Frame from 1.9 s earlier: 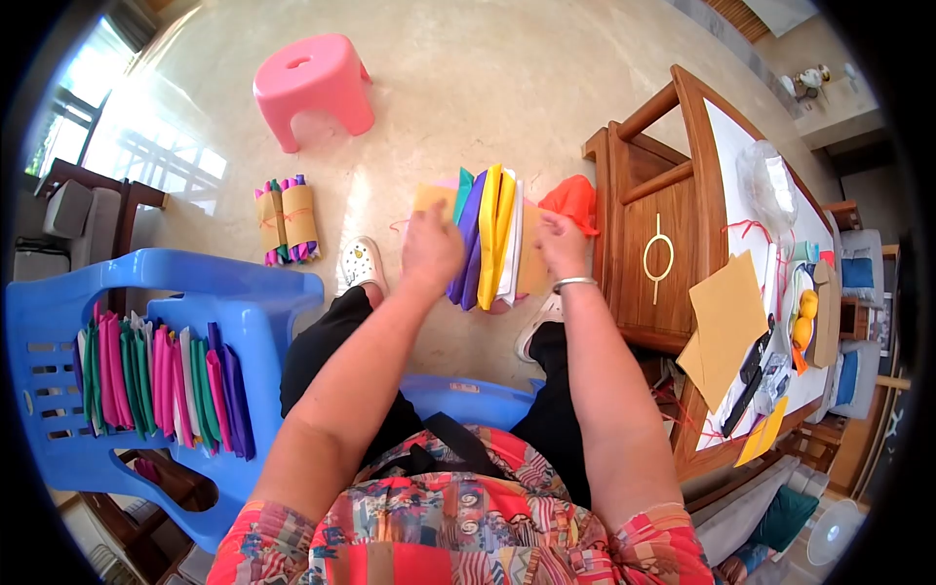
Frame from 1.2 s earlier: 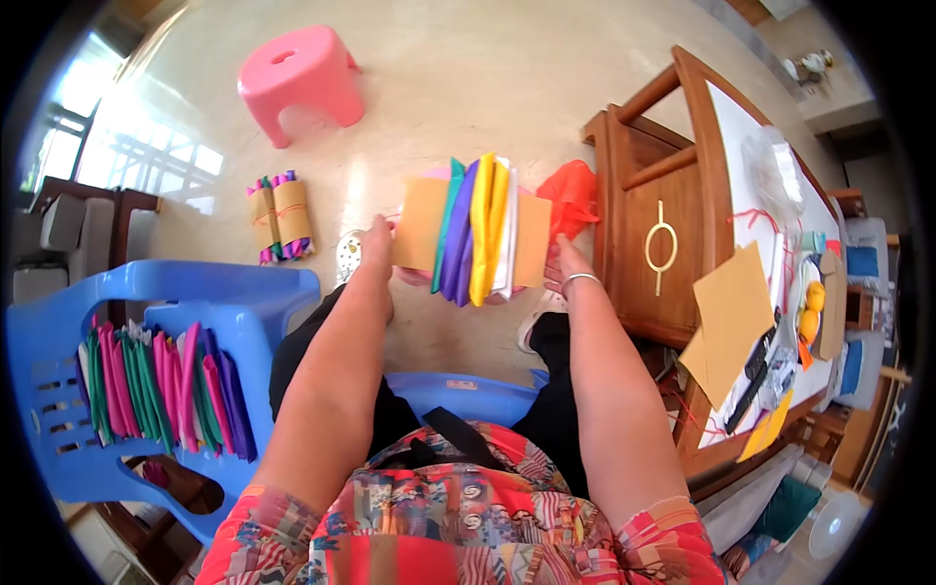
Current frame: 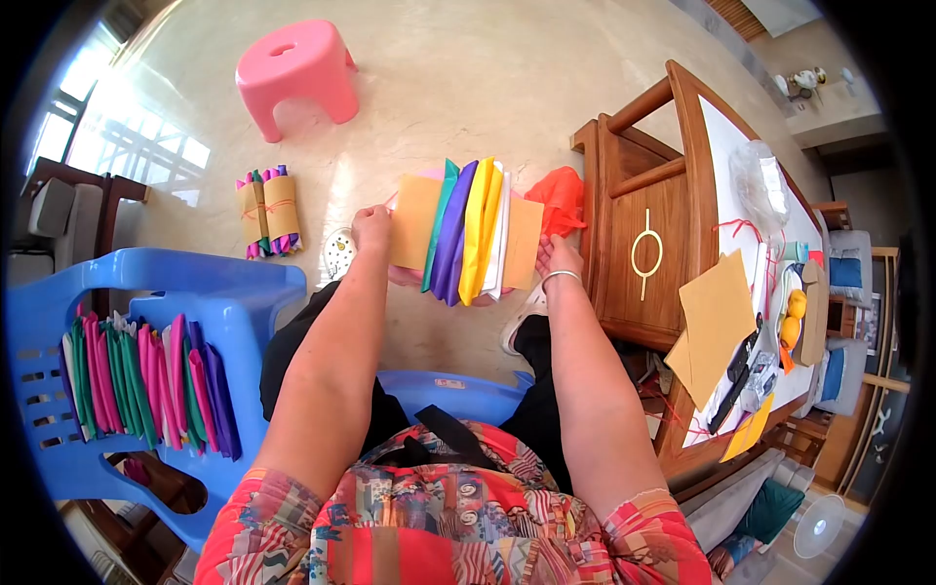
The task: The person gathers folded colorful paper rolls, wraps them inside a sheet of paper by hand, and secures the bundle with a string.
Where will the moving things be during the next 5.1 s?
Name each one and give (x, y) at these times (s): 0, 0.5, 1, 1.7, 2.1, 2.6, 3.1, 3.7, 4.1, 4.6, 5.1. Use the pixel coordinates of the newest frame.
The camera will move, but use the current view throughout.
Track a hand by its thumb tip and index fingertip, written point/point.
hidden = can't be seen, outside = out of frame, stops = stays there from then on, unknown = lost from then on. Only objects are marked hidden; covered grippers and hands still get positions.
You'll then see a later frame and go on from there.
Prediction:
thin red string: (389, 202) (386, 217) (373, 191) (394, 199) (394, 199) hidden hidden hidden hidden hidden hidden
left hand: (380, 207)/(381, 212) (376, 208)/(381, 219) (374, 202)/(374, 206) (386, 197)/(383, 197) (410, 213)/(394, 219) (430, 216)/(422, 222) (427, 231)/(425, 229) (430, 226)/(426, 227) (414, 217)/(404, 217) (406, 217)/(391, 217) (403, 224)/(390, 221)
right hand: (553, 233)/(550, 235) (541, 232)/(538, 235) (538, 233)/(530, 239) (540, 231)/(531, 231) (539, 232)/(529, 235) (534, 225)/(525, 228) (531, 217)/(523, 227) (527, 219)/(520, 227) (536, 221)/(525, 228) stops

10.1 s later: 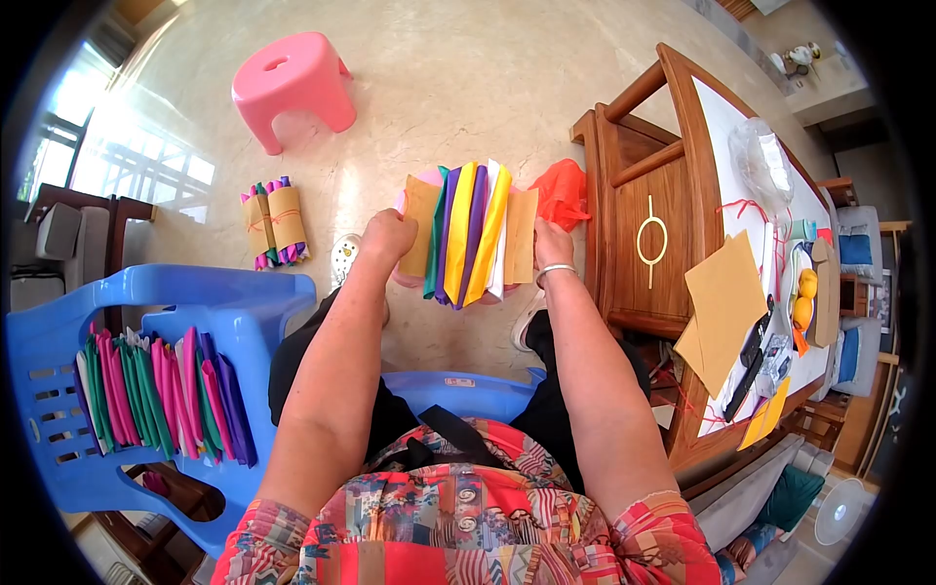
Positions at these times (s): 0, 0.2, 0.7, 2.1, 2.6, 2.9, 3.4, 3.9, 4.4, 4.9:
left hand: (408, 221)/(400, 225) (409, 221)/(400, 225) (409, 221)/(400, 225) (435, 228)/(405, 232) (446, 228)/(409, 233) (454, 230)/(416, 239) (454, 229)/(410, 234) (450, 229)/(411, 230) (424, 231)/(408, 232) (443, 221)/(411, 235)

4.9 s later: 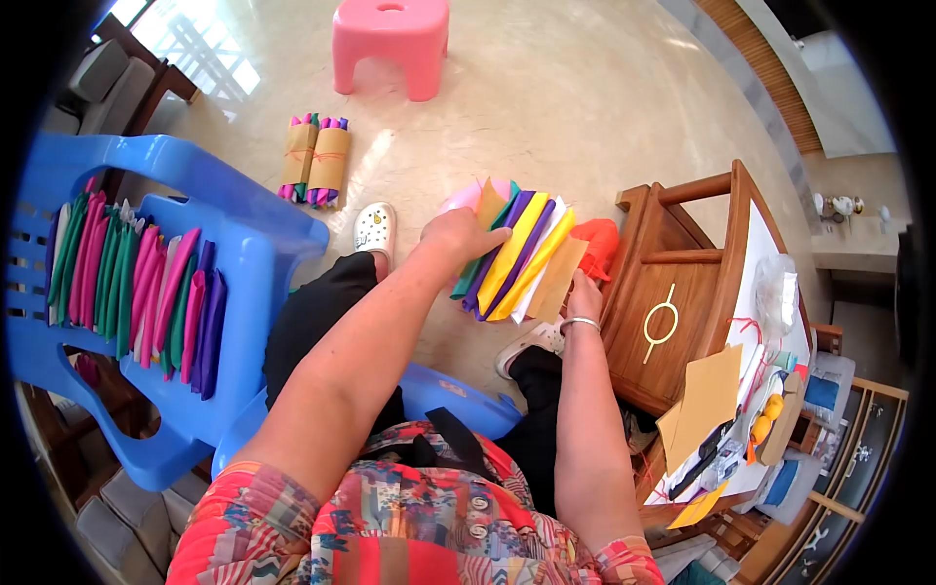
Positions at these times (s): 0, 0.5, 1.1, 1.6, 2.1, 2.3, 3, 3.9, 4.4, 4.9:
bunch of colorful folded paper rolls: (516, 254) (516, 255) (513, 254) (524, 257) (530, 265) (531, 262) (533, 262) (514, 235) (515, 256) (523, 251)
brown wrapping paper sheet: (557, 278) (557, 278) (556, 274) (501, 235) (530, 277) (527, 276) (529, 276) (505, 235) (511, 255) (523, 251)
thin red string: hidden hidden hidden (583, 222) (534, 240) (535, 237) (544, 235) (533, 241) stops
left hand: (512, 237)/(469, 235) (518, 256)/(469, 215) (485, 219)/(468, 221) (510, 229)/(494, 231) (527, 243)/(511, 242) (532, 240)/(515, 241) (542, 236)/(533, 244) (561, 260)/(549, 260) (519, 222)/(521, 223) (519, 232)/(504, 229)
right hand: (578, 267)/(568, 269) (578, 264)/(564, 269) (580, 261)/(569, 271) (562, 252)/(560, 247) (535, 243)/(540, 235) (540, 241)/(544, 234) (544, 242)/(544, 235) (531, 257)/(530, 259) (536, 250)/(533, 242) (548, 254)/(546, 254)

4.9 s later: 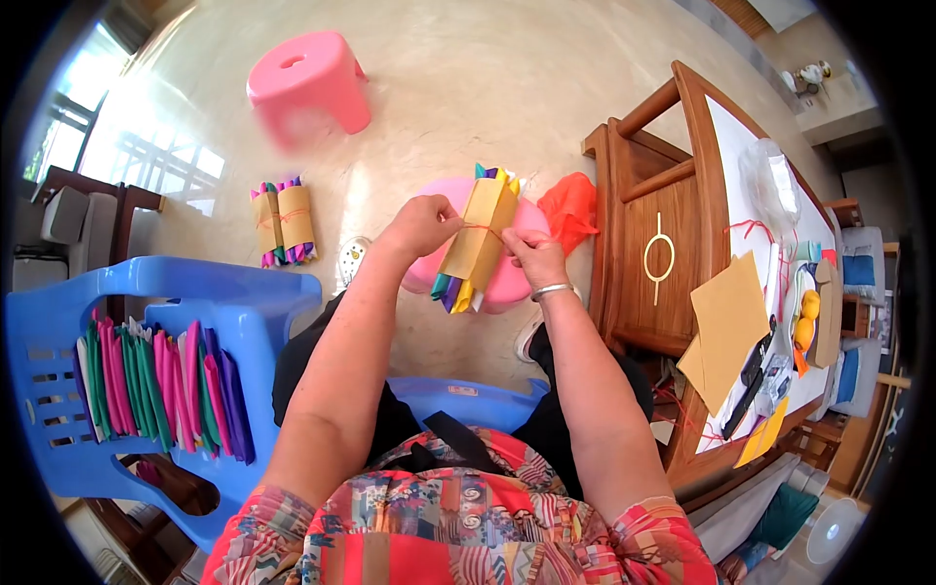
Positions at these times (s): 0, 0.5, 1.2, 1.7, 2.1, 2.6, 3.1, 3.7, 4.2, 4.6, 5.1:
bunch of colorful folded paper rolls: (477, 238) (480, 240) (480, 242) (480, 245) (482, 245) (480, 242) (492, 230) (496, 225) (504, 198) (519, 231) (491, 257)
brown wrapping paper sheet: (477, 238) (478, 237) (479, 240) (480, 242) (483, 246) (480, 240) (492, 230) (496, 227) (496, 233) (499, 198) (491, 257)
thin red string: (484, 228) (488, 230) (489, 230) (491, 235) (494, 236) (485, 233) (495, 226) (501, 226) (534, 220) (516, 235) (496, 251)
left hand: (462, 223)/(449, 225) (482, 232)/(460, 215) (477, 232)/(462, 229) (487, 240)/(461, 231) (484, 237)/(464, 229) (458, 225)/(442, 220) (464, 227)/(461, 232) (474, 230)/(476, 223) (479, 230)/(479, 201) (479, 225)/(489, 201) (472, 258)/(480, 251)
right hand: (503, 231)/(504, 232) (502, 232)/(503, 231) (507, 232)/(507, 234) (508, 231)/(509, 234) (511, 234)/(513, 237) (508, 241)/(507, 247) (526, 223)/(520, 229) (540, 216)/(534, 220) (544, 209)/(541, 210) (552, 203)/(546, 203) (512, 247)/(514, 246)

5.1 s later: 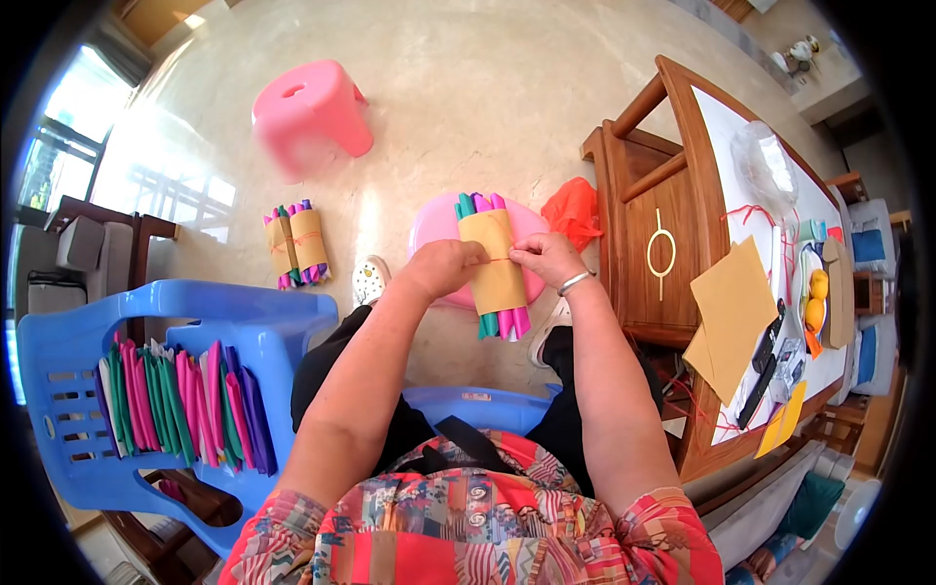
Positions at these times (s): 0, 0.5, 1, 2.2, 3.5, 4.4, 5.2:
bunch of colorful folded paper rolls: (493, 265) (483, 271) (470, 270) (465, 264) (486, 249) (485, 244) (483, 241)
brown wrapping paper sheet: (493, 265) (483, 283) (469, 291) (467, 278) (486, 250) (481, 226) (482, 239)
thin red string: (497, 259) (484, 257) (490, 249) (485, 252) (487, 236) stops
left hand: (475, 267)/(482, 260) (480, 258)/(477, 253) (487, 252)/(485, 246) (487, 237)/(481, 226) (484, 236)/(478, 247) (485, 236)/(480, 252) (463, 229)/(462, 237)
right hand: (513, 254)/(515, 253) (488, 261)/(487, 259) (483, 262)/(478, 259) (482, 251)/(476, 253) (494, 238)/(496, 236) (492, 245)/(495, 241) (506, 236)/(507, 236)

